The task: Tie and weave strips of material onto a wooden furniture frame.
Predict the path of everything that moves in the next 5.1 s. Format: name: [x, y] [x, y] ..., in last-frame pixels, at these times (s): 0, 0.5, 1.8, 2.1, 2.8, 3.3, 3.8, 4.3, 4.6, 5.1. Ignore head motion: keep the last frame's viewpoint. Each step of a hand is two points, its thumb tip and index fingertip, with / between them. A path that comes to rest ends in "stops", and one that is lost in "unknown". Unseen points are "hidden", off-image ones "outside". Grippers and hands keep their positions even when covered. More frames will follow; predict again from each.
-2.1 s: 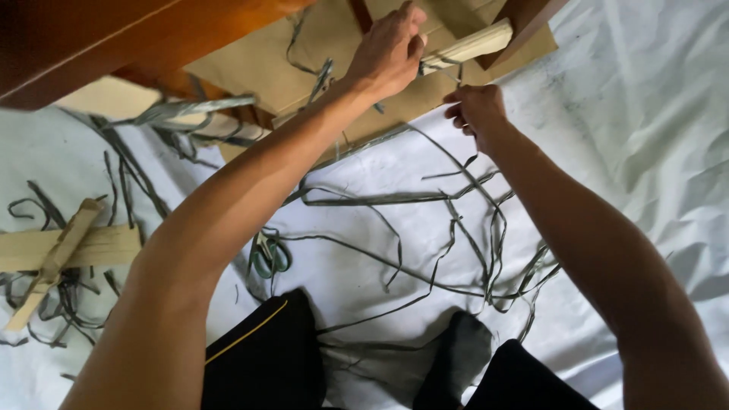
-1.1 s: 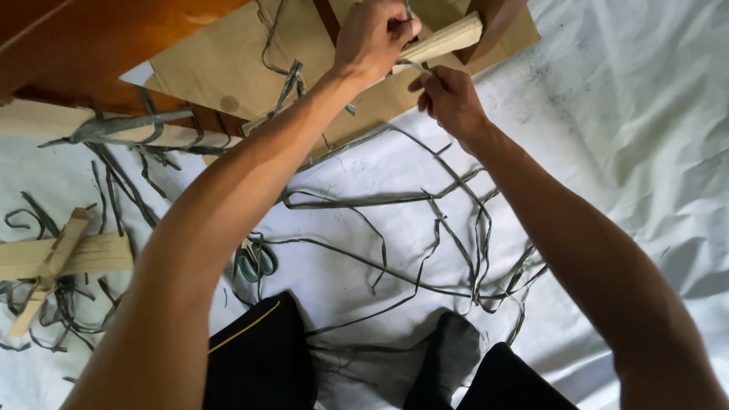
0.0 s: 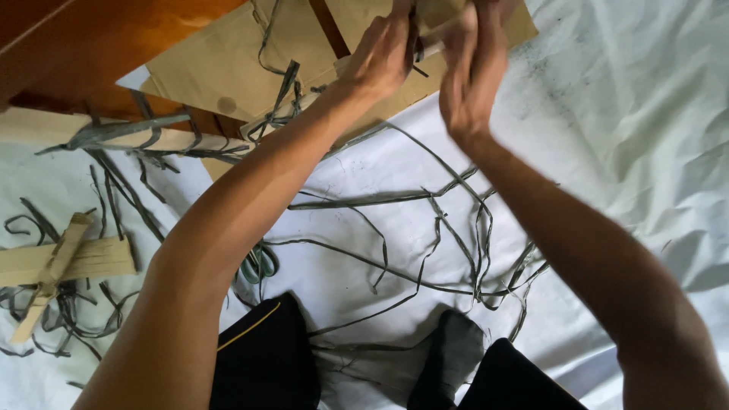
short grey plastic strip: [415, 41] [407, 53] [418, 43] [428, 19] [409, 21] [421, 35] [420, 51] [415, 41] [416, 44] [419, 58]
left hand: [421, 21]/outside [398, 15]/[404, 25] [413, 27]/[407, 26] [419, 29]/[409, 30] [427, 15]/outside [386, 26]/[399, 19] [414, 32]/[418, 10] [399, 23]/[408, 18] outside/[392, 11] [408, 39]/[408, 42]
right hand: [464, 23]/[453, 14] [393, 79]/[398, 60] [432, 29]/[443, 11] [428, 23]/outside [423, 32]/[414, 34] [422, 26]/[417, 38] [434, 27]/[437, 14] [424, 26]/[423, 23] [436, 74]/[433, 83] [449, 41]/[445, 42]

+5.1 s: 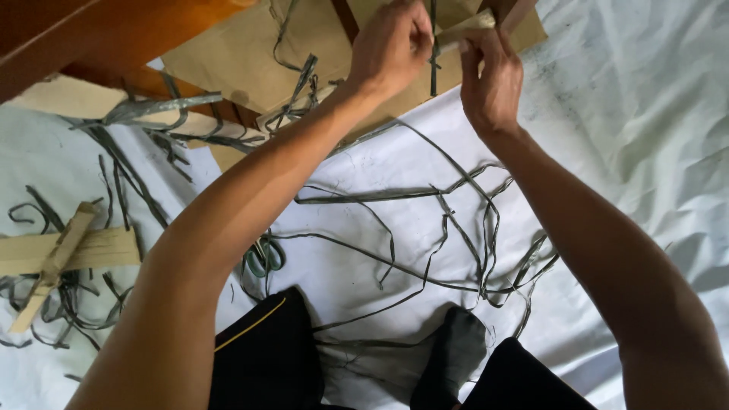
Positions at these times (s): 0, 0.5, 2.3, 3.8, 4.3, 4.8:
short grey plastic strip: [434, 55] [431, 50] [430, 29] [433, 35] [430, 47] [435, 41]
left hand: [424, 36]/[424, 38] [435, 72]/[412, 68] [426, 20]/[416, 10] [435, 40]/[430, 17] [432, 37]/[430, 29] [421, 32]/[423, 20]
right hand: [465, 38]/[462, 39] [431, 32]/[436, 29] [424, 33]/[425, 31] [438, 25]/[442, 25] [440, 37]/[441, 32] [442, 29]/outside

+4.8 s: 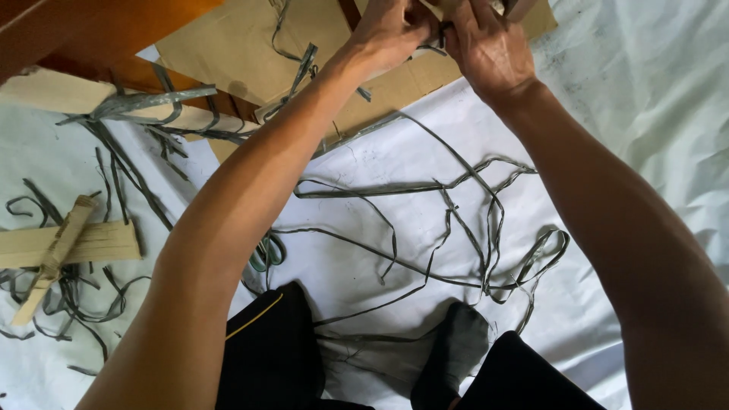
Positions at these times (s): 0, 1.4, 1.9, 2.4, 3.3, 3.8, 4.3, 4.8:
short grey plastic strip: [442, 34] [453, 32] [459, 33] [460, 26] [460, 26] hidden hidden hidden
long grey plastic strip: [449, 147] [449, 147] [449, 147] [449, 147] [449, 147] [419, 120] [428, 126] [449, 131]
left hand: [428, 25]/[430, 12] [445, 30]/[439, 25] [448, 27]/[451, 24] [414, 46]/[413, 37] [282, 200]/[288, 198] [298, 194]/[300, 193] [295, 190]/[299, 189] [302, 189]/[300, 184]
right hand: [449, 23]/outside [478, 42]/[478, 38] [484, 17]/[482, 15] [516, 73]/[524, 76] [463, 133]/[468, 128] [465, 149]/[470, 145] [476, 204]/[458, 196] [493, 177]/[498, 176]

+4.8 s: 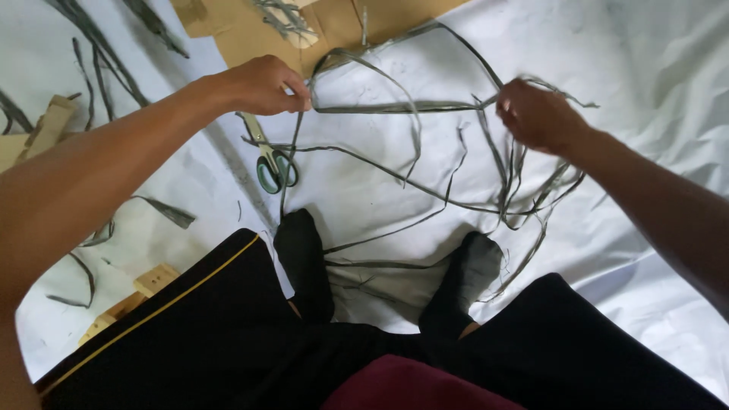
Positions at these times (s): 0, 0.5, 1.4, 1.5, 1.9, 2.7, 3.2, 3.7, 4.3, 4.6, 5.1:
long grey plastic strip: [469, 48] [485, 54] [471, 46] [482, 40] [539, 15] [441, 56] stops
grey plastic strip: [108, 51] [108, 51] [108, 51] [108, 51] [108, 51] [108, 51] [108, 51] [105, 104] [379, 198] [516, 62] [519, 65]
left hand: [304, 110]/[300, 107] [306, 108]/[303, 104] [306, 105]/[304, 101] [307, 105]/[304, 100] [302, 106]/[301, 95] [186, 125]/[186, 122] [149, 122]/[118, 125] [175, 133]/[164, 129] [323, 191]/[323, 190] [446, 52]/[445, 51] [409, 58]/[403, 56]
right hand: [502, 110]/[506, 111] [532, 177]/[550, 199] [505, 130]/[505, 138] [512, 109]/[503, 116] [552, 60]/[543, 73] [533, 140]/[549, 139] [439, 163]/[475, 173] [432, 163]/[462, 170] [394, 169]/[362, 124] [488, 83]/[487, 82] [531, 79]/[551, 77]

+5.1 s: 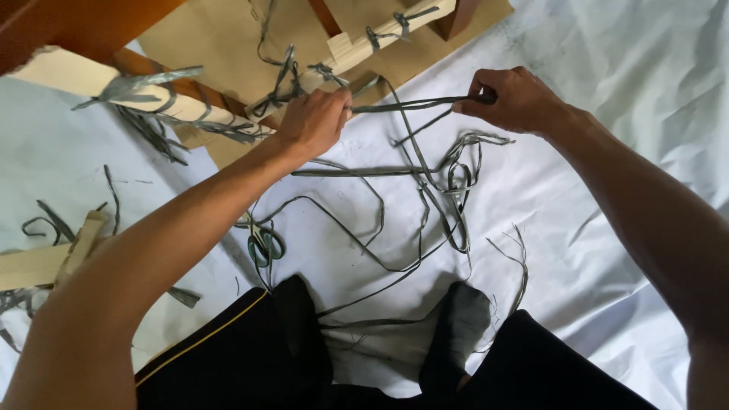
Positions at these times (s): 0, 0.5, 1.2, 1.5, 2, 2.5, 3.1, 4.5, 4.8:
grey plastic strip: [410, 105] [493, 107] [454, 1] outside outside outside outside outside outside
thin frayed grey plastic strip: hidden [402, 133] [408, 90] stops
left hand: [345, 110]/[340, 110] [322, 140]/[321, 139] outside outside outside outside outside outside outside
right hand: [455, 109]/[479, 104] [531, 88]/[536, 94] [456, 24]/[443, 27] [442, 3]/[433, 9] outside/[446, 5] outside outside [442, 42]/[444, 52] outside

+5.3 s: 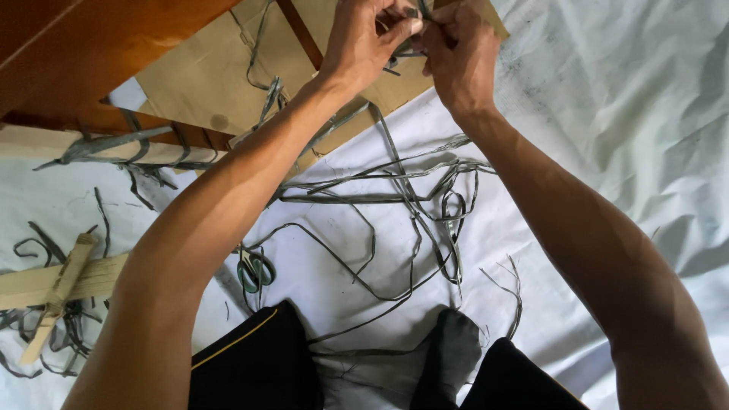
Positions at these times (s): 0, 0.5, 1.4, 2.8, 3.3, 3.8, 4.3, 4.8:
grey plastic strip: [419, 20] [410, 43] [416, 53] [411, 54] [416, 56] [416, 53] [407, 45] [424, 41]
left hand: [420, 25]/[411, 21] [430, 19]/[424, 15] [406, 41]/[412, 41] outside/[401, 2] [401, 5]/[409, 4] [413, 11]/[422, 30] [392, 13]/[379, 24] [424, 35]/[425, 27]
right hand: [423, 24]/[429, 25] [420, 41]/[416, 37] [418, 42]/[423, 43] [432, 99]/[429, 96] [431, 74]/[427, 64] [425, 68]/[416, 68] [421, 72]/[420, 77] [434, 56]/[435, 53]

